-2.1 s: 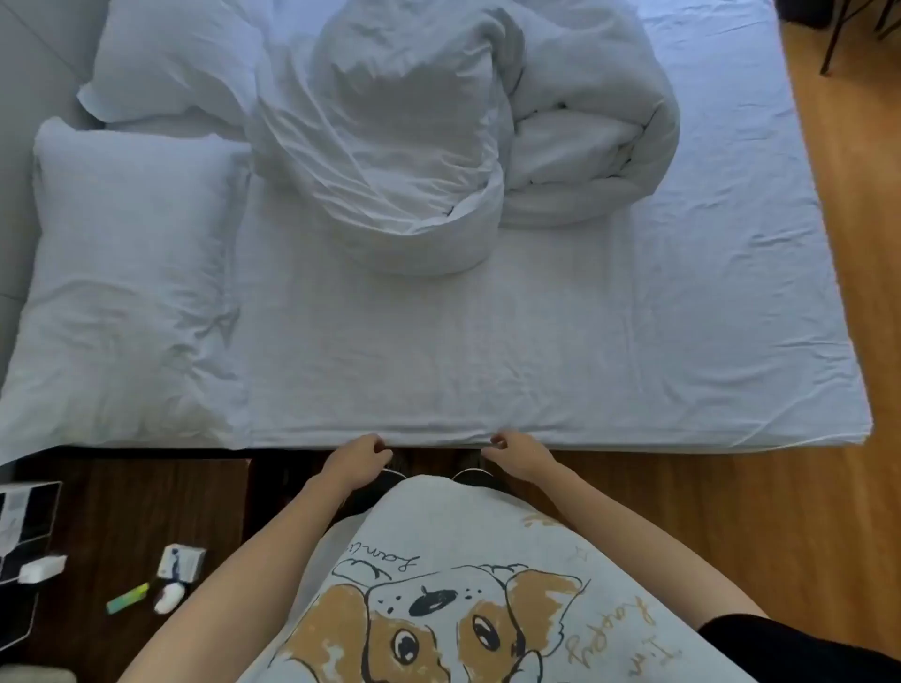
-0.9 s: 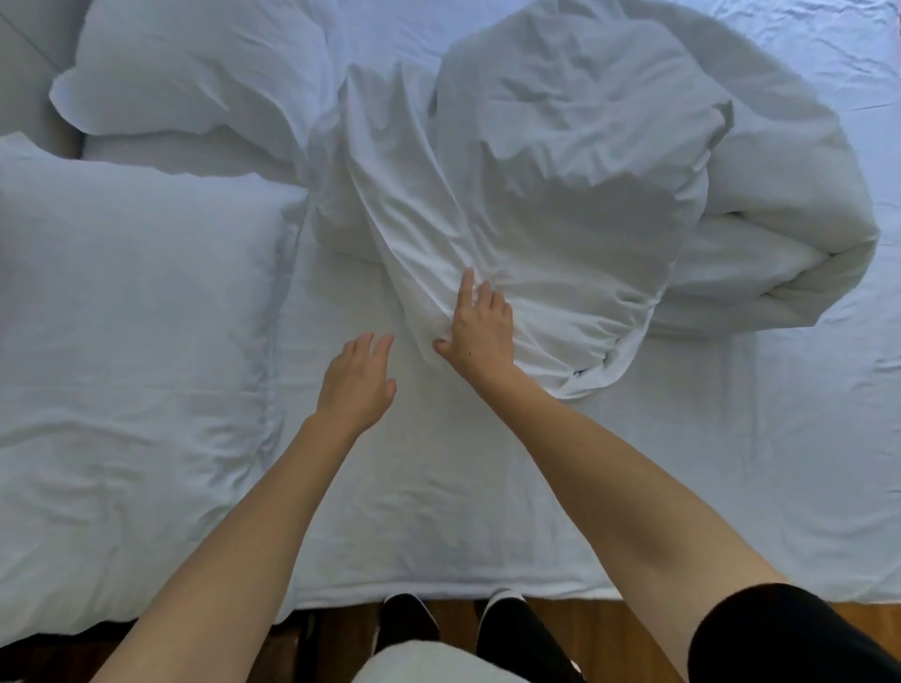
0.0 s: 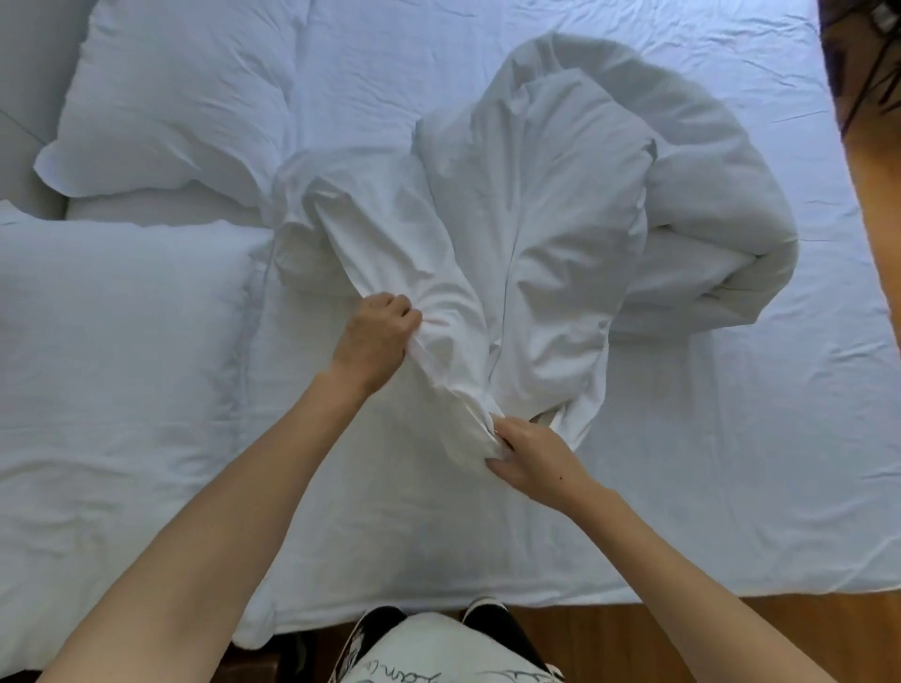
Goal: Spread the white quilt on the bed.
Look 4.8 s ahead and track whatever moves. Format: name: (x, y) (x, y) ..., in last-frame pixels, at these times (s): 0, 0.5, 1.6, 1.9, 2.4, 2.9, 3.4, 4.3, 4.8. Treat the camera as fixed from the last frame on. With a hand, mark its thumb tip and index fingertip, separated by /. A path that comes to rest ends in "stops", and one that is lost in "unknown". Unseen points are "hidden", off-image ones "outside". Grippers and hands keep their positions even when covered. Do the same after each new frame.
white quilt: (535, 232) (567, 299) (605, 324) (657, 345) (667, 360) (716, 391) (680, 341) (707, 386) (897, 435)
left hand: (384, 339)/(399, 332) (496, 516)/(513, 509) (500, 463)/(471, 438) (573, 532)/(555, 497) (486, 502)/(437, 464) (522, 416)/(523, 413) (601, 492)/(613, 474) (620, 460)/(628, 422) outside
right hand: (484, 460)/(486, 437) (423, 404)/(483, 322) (597, 487)/(610, 484) (465, 470)/(516, 371) (587, 488)/(587, 481) (746, 625)/(713, 562) (535, 422)/(570, 395) (721, 590)/(712, 531) outside

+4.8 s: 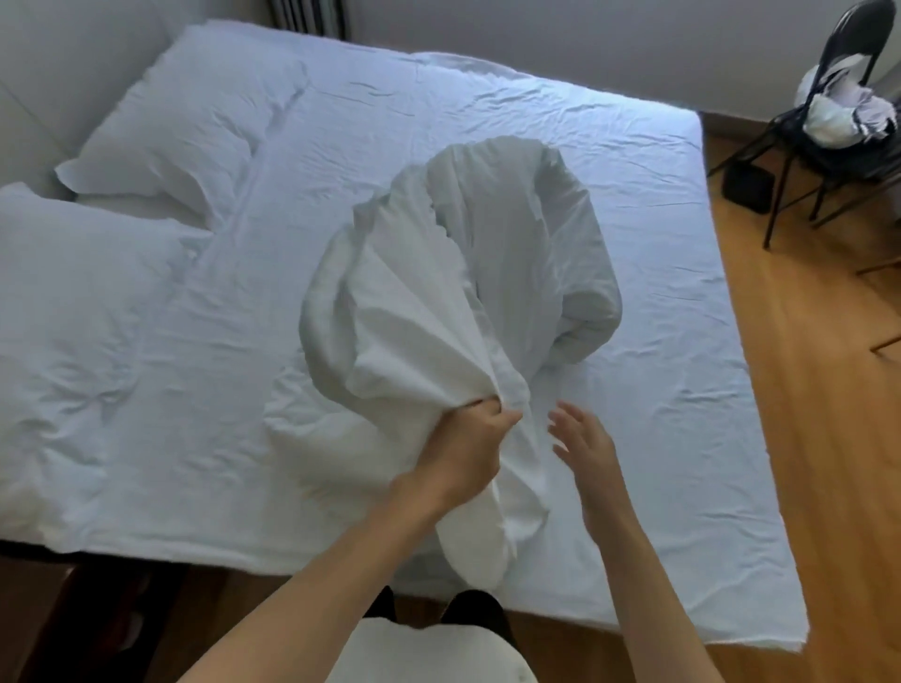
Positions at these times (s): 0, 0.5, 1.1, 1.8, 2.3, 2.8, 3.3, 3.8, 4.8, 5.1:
white quilt: (450, 310) (474, 331) (468, 343) (511, 375) (548, 394) (545, 395) (551, 426) (552, 416) (592, 425) (579, 414)
left hand: (476, 442)/(511, 423) (634, 553)/(612, 536) (701, 512)/(574, 492) outside/(880, 573) outside outside/(888, 611) (843, 579)/(807, 573) (816, 590)/(797, 572) outside outside
right hand: (550, 412)/(553, 401) (541, 517)/(531, 507) (676, 535)/(688, 545) (792, 499)/(757, 461) outside/(878, 517) (858, 513)/(858, 512) (803, 499)/(778, 463) (775, 445)/(771, 441) outside/(888, 402) outside/(895, 347)

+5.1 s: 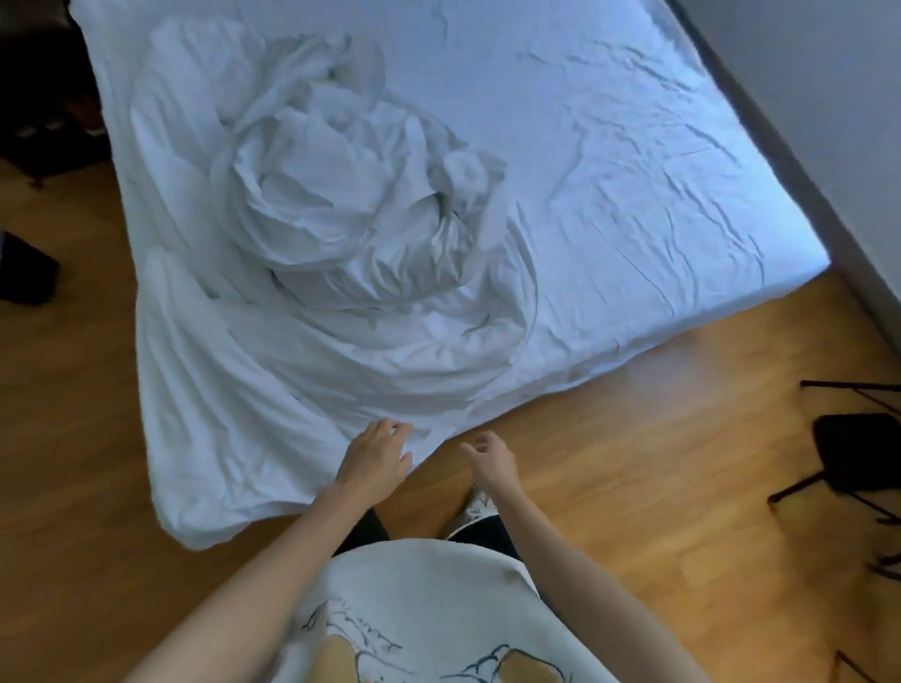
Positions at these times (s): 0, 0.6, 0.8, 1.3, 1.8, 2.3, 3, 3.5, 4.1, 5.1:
white quilt: (324, 268) (324, 268) (324, 268) (314, 250) (335, 248) (316, 275) (334, 249) (332, 224) (327, 225) (403, 208)
left hand: (409, 448)/(410, 418) (501, 295)/(496, 265) (505, 248)/(489, 207) (493, 228)/(492, 234) (505, 217)/(516, 209) (484, 271)/(453, 241) (480, 165)/(480, 141) (473, 28)/(474, 16) (446, 77)/(448, 59) (645, 87)/(613, 113)
right hand: (462, 442)/(475, 436) (559, 281)/(561, 273) (570, 233)/(569, 225) (586, 197)/(575, 192) (549, 192)/(521, 145) (476, 221)/(444, 213) (535, 135)/(528, 131) (533, 38)/(523, 13) (506, 208)/(528, 210) (638, 127)/(664, 129)

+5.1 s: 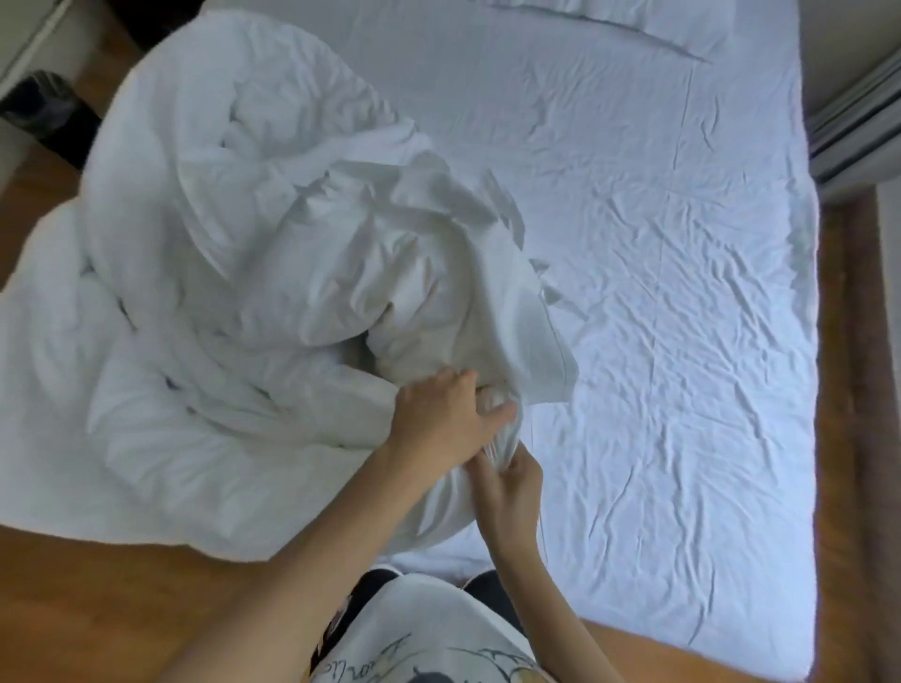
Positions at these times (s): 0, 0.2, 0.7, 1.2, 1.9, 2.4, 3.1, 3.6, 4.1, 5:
white quilt: (296, 303) (295, 320) (300, 338) (321, 372) (341, 398) (379, 434) (410, 453) (511, 457) (540, 488) (542, 480)
left hand: (511, 395)/(469, 390) (516, 491)/(493, 476) (480, 632)/(486, 632) outside/(553, 652) outside (748, 665)/(715, 639) outside outside outside (731, 618)/(704, 620)
right hand: (466, 439)/(483, 474) (458, 525)/(491, 561) (522, 507)/(531, 495) outside/(600, 659) (635, 549)/(634, 540) (800, 666)/(793, 674) (869, 643)/(849, 618) outside outside (750, 602)/(741, 573)

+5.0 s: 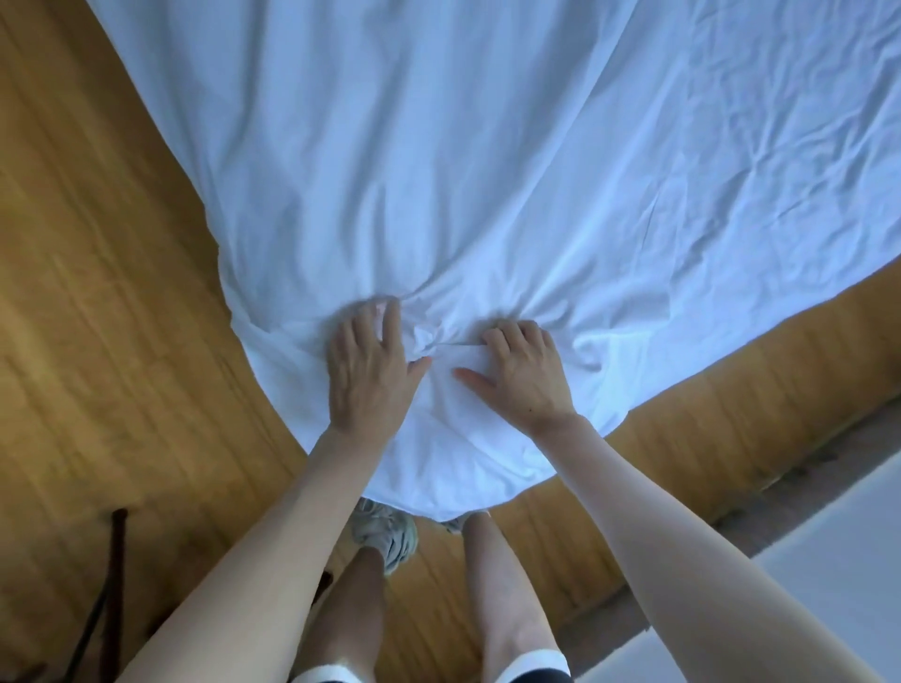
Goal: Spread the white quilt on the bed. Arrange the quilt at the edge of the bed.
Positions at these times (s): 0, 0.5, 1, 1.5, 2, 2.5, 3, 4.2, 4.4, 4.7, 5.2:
white quilt: (408, 183) (401, 176) (386, 171) (381, 108) outside outside outside outside outside outside outside
left hand: (421, 353)/(386, 317) (402, 364)/(389, 375) (435, 448)/(427, 468) (434, 509)/(420, 472) (537, 601)/(499, 508) outside outside outside outside outside outside
right hand: (464, 364)/(491, 341) (405, 339)/(408, 294) (462, 398)/(474, 404) (467, 459)/(441, 407) (732, 592)/(727, 474) outside outside outside outside outside outside

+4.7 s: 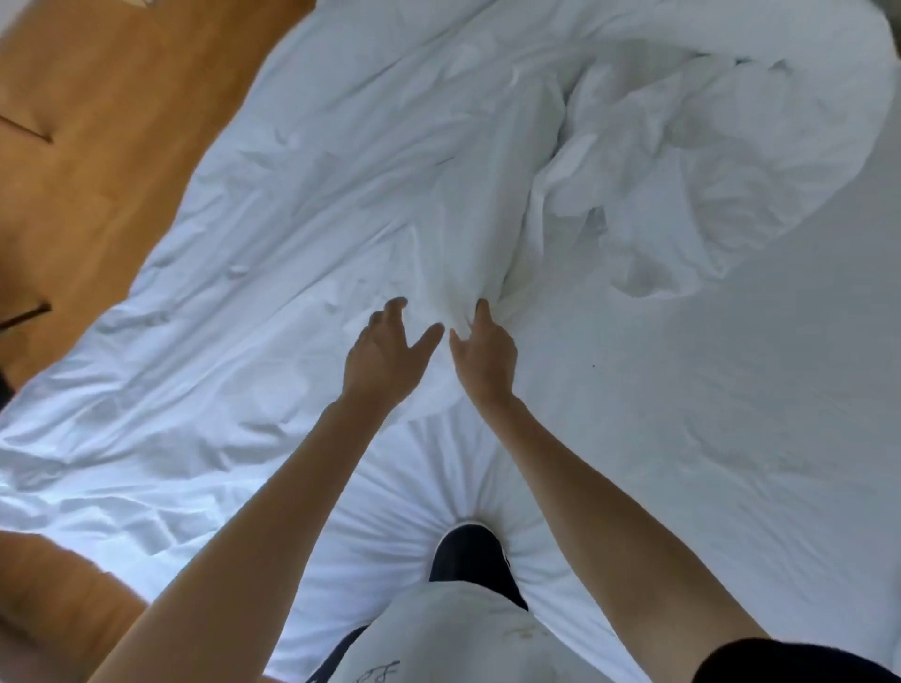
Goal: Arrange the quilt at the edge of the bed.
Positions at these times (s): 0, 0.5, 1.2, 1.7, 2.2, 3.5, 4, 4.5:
white quilt: (436, 211) (450, 216) (422, 244) (413, 258) (406, 268) (379, 316) (393, 344) (388, 348)
left hand: (437, 325)/(400, 298) (471, 353)/(463, 350) (448, 467)/(448, 456) (410, 491)/(393, 488) (380, 477)/(373, 448) (352, 618)/(350, 574) outside outside
right hand: (455, 328)/(479, 302) (470, 423)/(486, 400) (451, 428)/(442, 443) (432, 511)/(408, 501) (400, 546)/(399, 555) (456, 560)/(464, 545) outside outside

